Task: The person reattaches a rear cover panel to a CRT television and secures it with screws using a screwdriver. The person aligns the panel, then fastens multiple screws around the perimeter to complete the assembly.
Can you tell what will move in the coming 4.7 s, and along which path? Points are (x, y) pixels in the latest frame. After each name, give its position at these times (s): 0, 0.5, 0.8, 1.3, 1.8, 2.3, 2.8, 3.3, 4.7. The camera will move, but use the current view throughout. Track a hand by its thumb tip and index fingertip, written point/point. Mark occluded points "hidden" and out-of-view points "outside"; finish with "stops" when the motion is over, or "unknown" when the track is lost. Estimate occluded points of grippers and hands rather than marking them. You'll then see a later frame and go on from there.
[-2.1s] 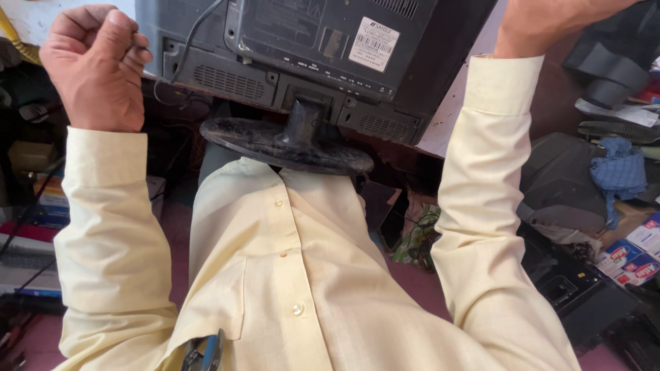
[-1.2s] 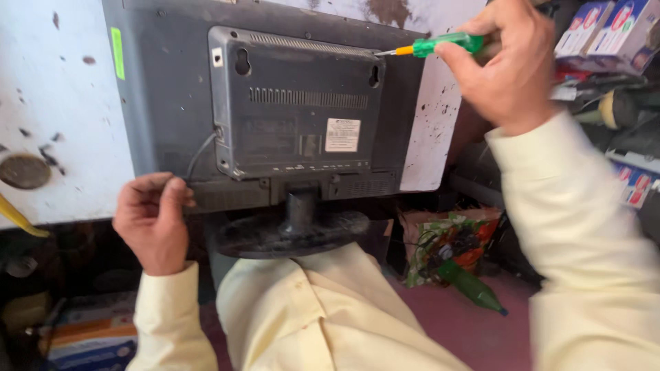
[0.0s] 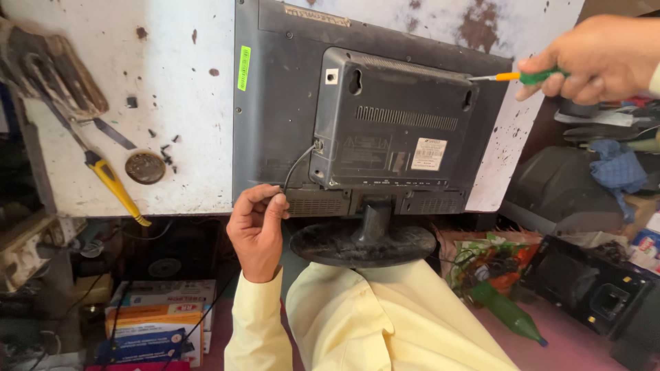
green and yellow screwdriver: (521, 76) (474, 68) (507, 71) (462, 148) (504, 234) (565, 223) (617, 182) (566, 139) (566, 132)
left hand: (280, 199)/(277, 191) (286, 209)/(286, 203) (276, 211)/(274, 203) (338, 197)/(343, 187) (423, 197)/(427, 192) (456, 197)/(462, 195) (478, 180)/(465, 156) (427, 195)/(422, 184) (393, 199)/(391, 189)
right hand: (527, 73)/(540, 82) (501, 77)/(516, 73) (519, 69)/(527, 75) (480, 168)/(475, 145) (508, 242)/(508, 225) (588, 226)/(593, 211) (604, 181)/outside (553, 138)/(598, 127) (548, 136)/(601, 114)

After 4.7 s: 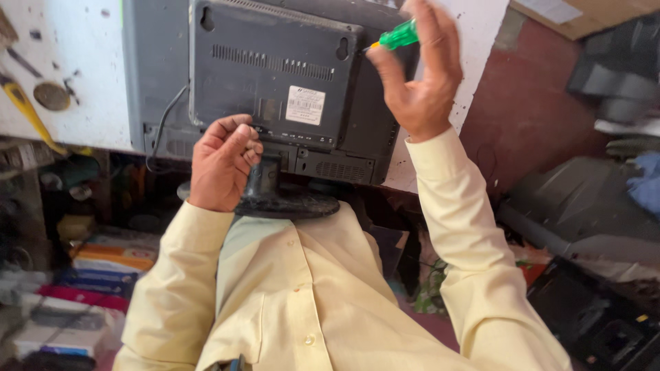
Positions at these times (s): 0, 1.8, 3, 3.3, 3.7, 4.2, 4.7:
green and yellow screwdriver: (392, 39) (400, 45) hidden hidden (396, 30) (390, 29) (357, 21)
left hand: (241, 127)/(245, 119) (98, 80)/(104, 75) (105, 106)/(104, 113) (111, 107)/(114, 115) (130, 106)/(134, 112) stops
right hand: (381, 48)/(417, 9) (434, 28)/(458, 45) (460, 42)/(509, 39) (450, 35)/(499, 35) (428, 6)/(442, 31) (420, 6)/(432, 21) (379, 37)/(386, 24)

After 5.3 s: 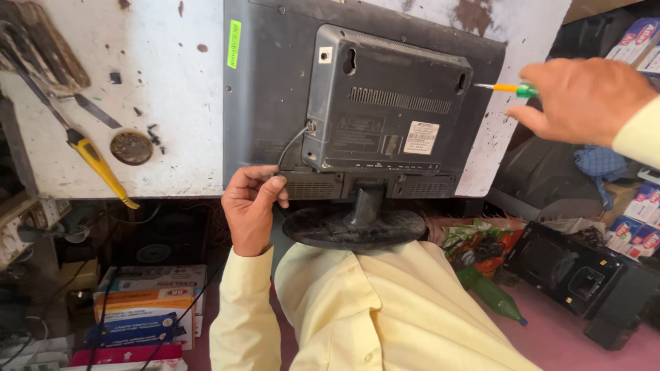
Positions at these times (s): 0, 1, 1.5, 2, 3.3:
green and yellow screwdriver: (518, 90) (517, 91) (468, 190) (450, 242) (510, 214)
left hand: (278, 178)/(275, 172) (274, 208)/(271, 201) (335, 205)/(340, 197) (380, 199)/(385, 197) (440, 184)/(444, 182)
right hand: (529, 102)/(541, 101) (518, 91)/(524, 112) (478, 213)/(474, 190) (451, 256)/(450, 233) (509, 219)/(529, 216)

